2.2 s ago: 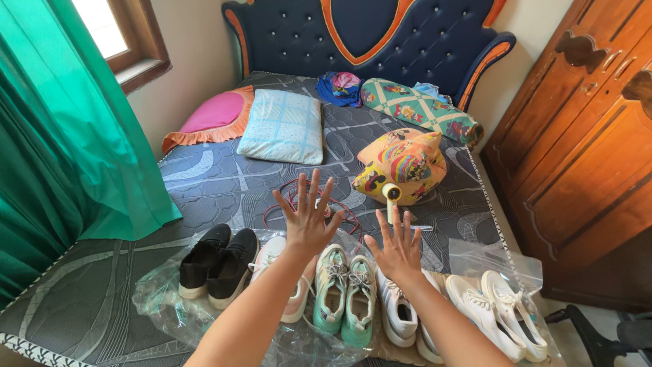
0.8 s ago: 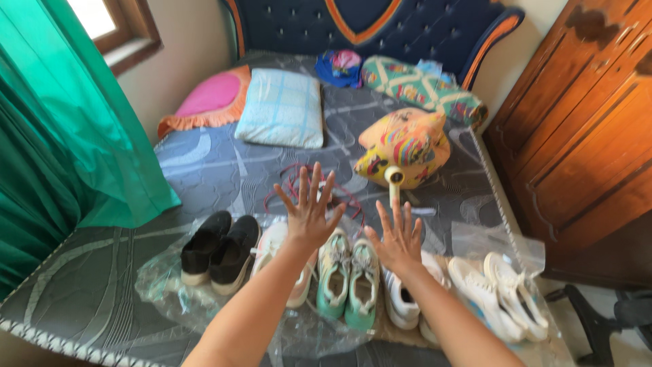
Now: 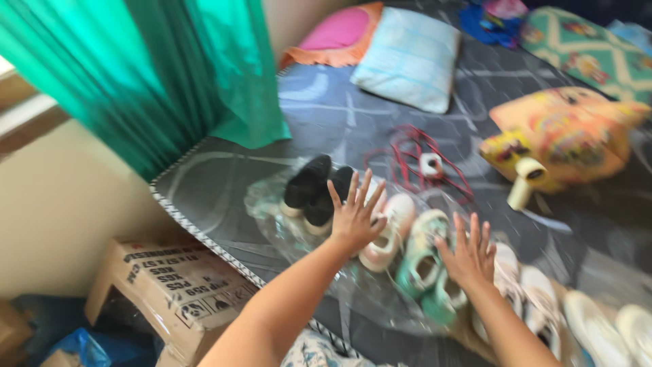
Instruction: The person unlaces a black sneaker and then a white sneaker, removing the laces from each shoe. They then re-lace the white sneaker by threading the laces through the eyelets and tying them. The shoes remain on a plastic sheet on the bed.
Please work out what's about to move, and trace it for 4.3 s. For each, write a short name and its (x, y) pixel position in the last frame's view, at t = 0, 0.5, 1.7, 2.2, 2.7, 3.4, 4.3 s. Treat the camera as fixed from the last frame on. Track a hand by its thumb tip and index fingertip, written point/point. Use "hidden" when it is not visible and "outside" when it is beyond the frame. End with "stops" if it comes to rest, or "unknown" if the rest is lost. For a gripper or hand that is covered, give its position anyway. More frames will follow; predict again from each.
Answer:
black sneaker: (326, 202) (326, 202) (326, 202) (326, 202) (334, 189) (334, 185) (311, 169)
black shoelace: hidden hidden hidden (315, 170) (315, 170) hidden (298, 171)
left hand: (385, 218)/(382, 181) (331, 199)/(330, 184) (332, 187)/(339, 184) (335, 191)/(339, 190) (330, 187)/(337, 183) (332, 183)/(337, 179) (283, 179)/(284, 175)
right hand: (436, 242)/(458, 214) (396, 226)/(418, 205) (352, 200)/(354, 197) (346, 211)/(348, 199) (348, 209)/(352, 207) (354, 202)/(357, 199) (299, 170)/(299, 170)

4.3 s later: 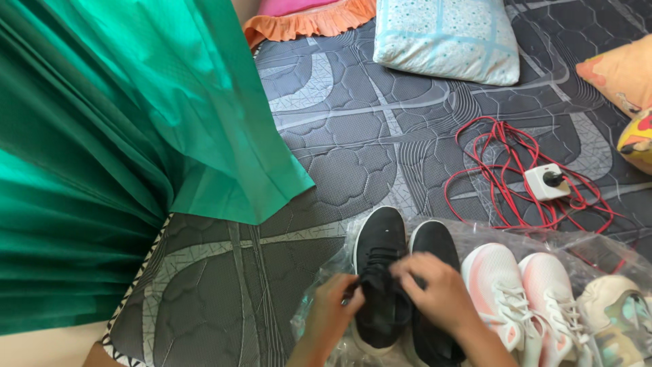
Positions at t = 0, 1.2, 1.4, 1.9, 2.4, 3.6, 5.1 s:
black sneaker: (379, 280) (388, 267) (386, 268) (391, 271) (386, 273) (389, 270) (391, 264)
black shoelace: (379, 267) (402, 259) (406, 264) (412, 264) (402, 268) (399, 261) (392, 269)
left hand: (359, 289)/(356, 278) (397, 287)/(387, 277) (407, 279)/(396, 275) (408, 256)/(407, 261) (407, 245)/(407, 252) (378, 221)/(386, 231) (363, 308)/(371, 270)
right hand: (399, 283)/(394, 278) (450, 277)/(433, 257) (418, 296)/(429, 259) (417, 282)/(424, 264) (419, 296)/(425, 289) (422, 290)/(423, 265) (395, 283)/(396, 277)

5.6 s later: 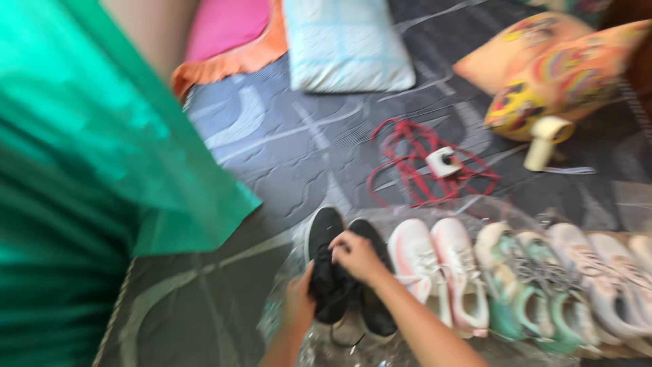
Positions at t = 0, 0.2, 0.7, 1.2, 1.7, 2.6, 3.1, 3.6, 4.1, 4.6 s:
black sneaker: (326, 265) (329, 264) (326, 268) (324, 268) (323, 267) (315, 271) stops
black shoelace: (328, 255) (332, 255) (329, 255) (326, 254) (339, 251) (315, 256) (310, 255) (318, 255) (326, 254) (339, 260)
left hand: (307, 297)/(310, 262) (307, 290)/(313, 258) (305, 294)/(309, 262) (303, 295)/(306, 262) (304, 293)/(305, 262) (303, 246)/(307, 249) (299, 217)/(304, 225) (319, 265)/(289, 232) (315, 275)/(294, 244) (312, 276)/(296, 244)
right hand: (335, 249)/(333, 246) (338, 264)/(341, 259) (341, 249)/(343, 256) (359, 244)/(356, 255) (411, 229)/(396, 235) (338, 279)/(342, 269) (338, 283)/(341, 270) (323, 257)/(324, 250) (333, 252)/(336, 247) (372, 227)/(366, 233)

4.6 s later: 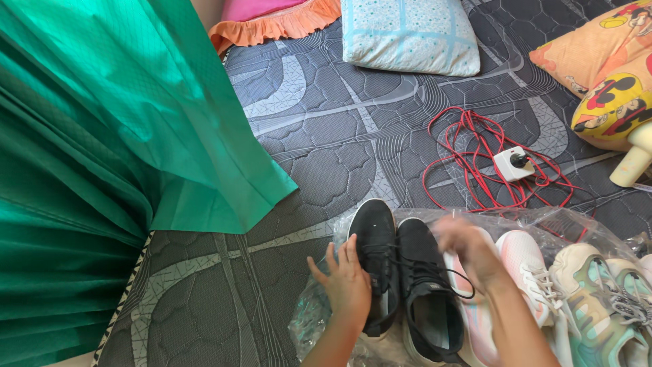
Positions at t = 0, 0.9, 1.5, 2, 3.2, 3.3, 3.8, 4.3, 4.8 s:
black sneaker: (375, 268) (369, 266) (373, 258) (375, 260) (375, 257) stops
black shoelace: (399, 259) (370, 254) (345, 259) (350, 267) (301, 289) (317, 297) (359, 324) (348, 316) (314, 294)
left hand: (362, 273)/(348, 235) (375, 275)/(341, 243) (373, 270)/(344, 244) (375, 269)/(348, 239) (342, 312)/(341, 308) (343, 352)/(343, 348) (348, 275)/(366, 253) (311, 250)/(309, 247) (366, 334)/(357, 270)
right hand: (447, 225)/(436, 231) (370, 262)/(373, 252) (317, 288)/(313, 293) (297, 327)/(300, 318) (370, 267)/(354, 242) (363, 263)/(330, 256) (338, 295)/(336, 301) (376, 320)/(374, 295) (398, 312)/(388, 293)

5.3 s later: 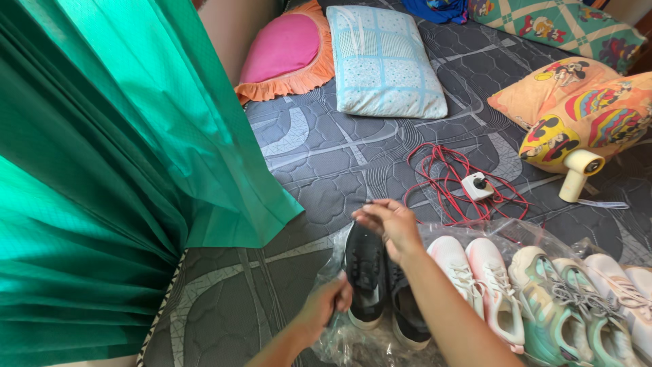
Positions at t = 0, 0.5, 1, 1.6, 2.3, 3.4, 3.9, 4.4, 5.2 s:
black sneaker: (406, 293) (406, 293) (406, 293) (410, 286) (417, 282) (419, 285) (425, 284) (422, 287) (427, 291)
black shoelace: (346, 275) (336, 287) (350, 286) stops
black shoelace: (408, 271) (408, 271) (408, 271) (407, 273) (403, 273) (422, 279) (437, 273) (430, 283) (433, 278)
left hand: (339, 279)/(341, 298) (336, 289)/(335, 284) (383, 267)/(385, 256) (419, 320)/(417, 307) (409, 292)/(402, 282) (403, 300)/(398, 278) (426, 274)/(429, 275) (423, 286)/(421, 285) (429, 277)/(430, 271)
right hand: (366, 206)/(367, 205) (344, 340)/(342, 320) (436, 291)/(445, 274) (432, 278)/(428, 273) (413, 262)/(411, 268) (443, 253)/(438, 260) (455, 259)/(460, 240) (434, 297)/(441, 290) (438, 289)/(445, 284)

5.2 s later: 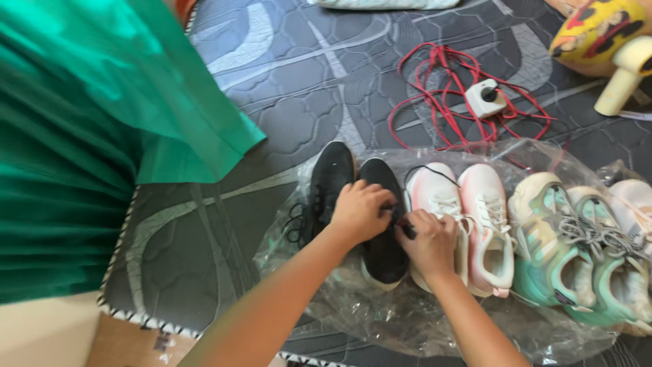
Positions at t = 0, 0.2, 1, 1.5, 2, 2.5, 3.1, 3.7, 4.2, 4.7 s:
black sneaker: (382, 223) (385, 214) (377, 219) (383, 214) (381, 212) stops
black shoelace: (397, 209) (403, 201) (376, 197) (380, 192) (382, 191) (377, 193) (383, 194) (396, 191) (405, 187) (418, 181)
left hand: (386, 208)/(388, 201) (398, 211)/(398, 207) (379, 168)/(378, 176) (348, 156)/(332, 139) (362, 207)/(362, 197) (369, 206)/(360, 200) (361, 210)/(360, 205) (362, 209)/(358, 203) (364, 206)/(358, 201) (364, 206)/(361, 199)
right hand: (397, 221)/(406, 216) (397, 221)/(408, 218) (394, 223)/(402, 222) (391, 194)/(392, 187) (383, 195)/(386, 193) (389, 195)/(380, 190) (380, 197)/(385, 193) (407, 164)/(405, 161) (424, 168)/(418, 172) (486, 144)/(476, 151)

